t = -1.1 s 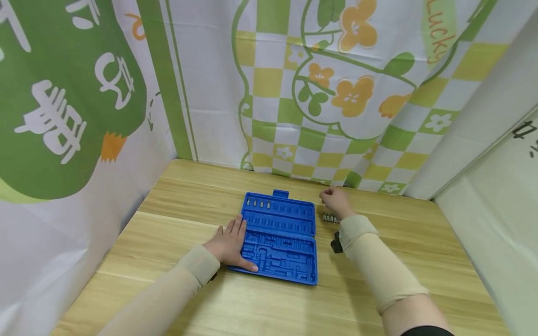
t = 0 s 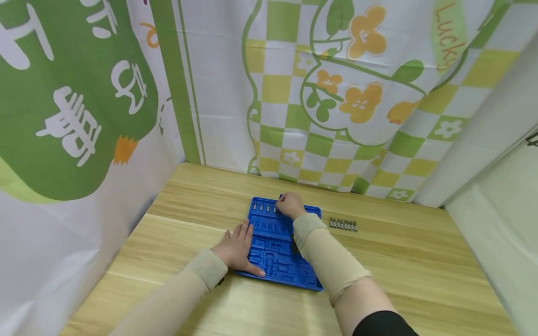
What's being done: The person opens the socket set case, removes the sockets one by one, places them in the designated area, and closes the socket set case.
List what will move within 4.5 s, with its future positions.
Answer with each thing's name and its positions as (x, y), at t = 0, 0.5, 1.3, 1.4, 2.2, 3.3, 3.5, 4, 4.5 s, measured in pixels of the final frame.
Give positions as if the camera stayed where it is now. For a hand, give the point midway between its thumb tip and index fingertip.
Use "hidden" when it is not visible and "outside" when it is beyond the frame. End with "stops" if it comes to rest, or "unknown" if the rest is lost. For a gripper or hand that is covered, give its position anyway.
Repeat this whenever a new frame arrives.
small silver bit socket: (275, 210) (277, 208) (279, 204) (281, 205) (325, 204) (362, 227) stops
right hand: (285, 206) (278, 208) (286, 198) (288, 199) (327, 197) (366, 222) (365, 223) (362, 221) (354, 209)

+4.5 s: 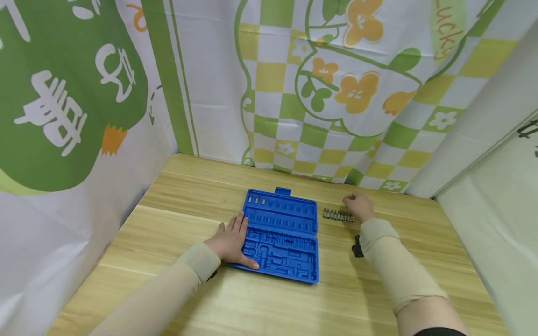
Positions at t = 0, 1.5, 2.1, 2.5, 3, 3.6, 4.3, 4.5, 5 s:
small silver bit socket: (264, 201) (264, 201) (263, 201) (266, 196) (280, 195) (326, 199) (361, 208) (362, 212) (358, 219)
right hand: (347, 200) (271, 196) (267, 199) (272, 191) (285, 188) (329, 191) (364, 202) (365, 207) (362, 215)

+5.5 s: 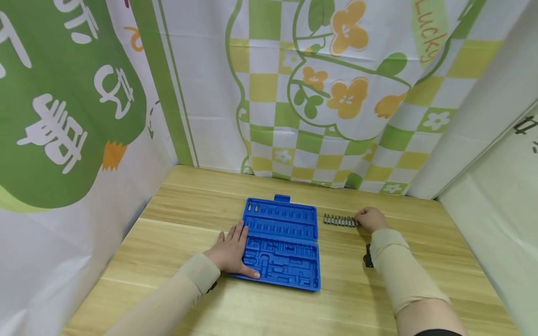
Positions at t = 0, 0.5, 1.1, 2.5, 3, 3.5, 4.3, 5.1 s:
small silver bit socket: (256, 208) (256, 208) (256, 208) (255, 209) hidden hidden (265, 202) (329, 204)
right hand: (359, 218) (360, 215) (312, 191) (261, 206) (258, 208) (262, 205) (271, 194) (331, 197)

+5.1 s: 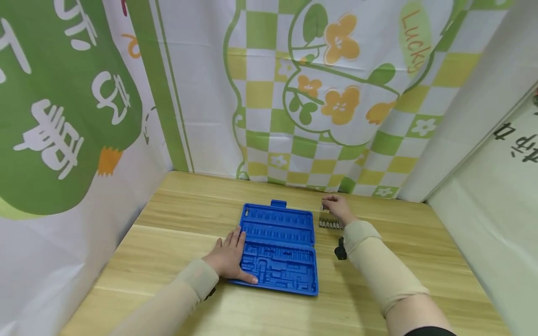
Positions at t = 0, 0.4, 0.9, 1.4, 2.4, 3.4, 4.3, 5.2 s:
small silver bit socket: (324, 207) (349, 212) (355, 223) (354, 225) (353, 225) hidden (354, 226) (354, 226)
right hand: (325, 200) (350, 205) (359, 217) (357, 220) (355, 221) (338, 202) (259, 201) (250, 207)

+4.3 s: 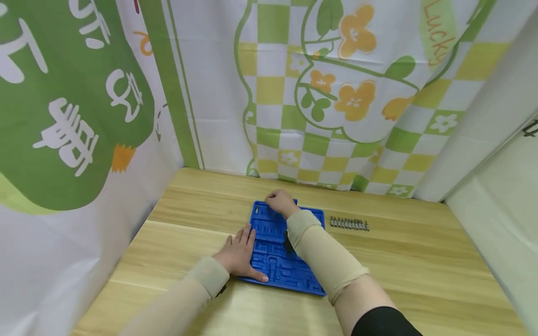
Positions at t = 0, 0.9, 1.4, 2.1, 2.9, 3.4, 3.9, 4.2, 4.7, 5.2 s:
small silver bit socket: (256, 211) (256, 211) (256, 210) (255, 208) (313, 200) (368, 214) (373, 225) stops
right hand: (270, 199) (260, 205) (263, 206) (259, 205) (316, 194) (370, 209) (376, 221) (375, 221) (373, 222) (365, 212)

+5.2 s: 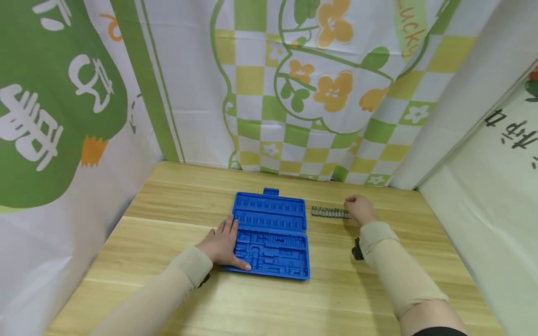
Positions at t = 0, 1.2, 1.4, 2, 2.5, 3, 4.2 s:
blue plastic socket set case: (269, 234) (269, 234) (269, 234) (269, 231) (269, 238) (264, 247) (266, 250)
left hand: (248, 242) (249, 254) (245, 252) (243, 252) (242, 250) (241, 246) (231, 242)
right hand: (344, 202) (307, 210) (308, 210) (311, 205) (314, 222) (311, 239) (309, 251)

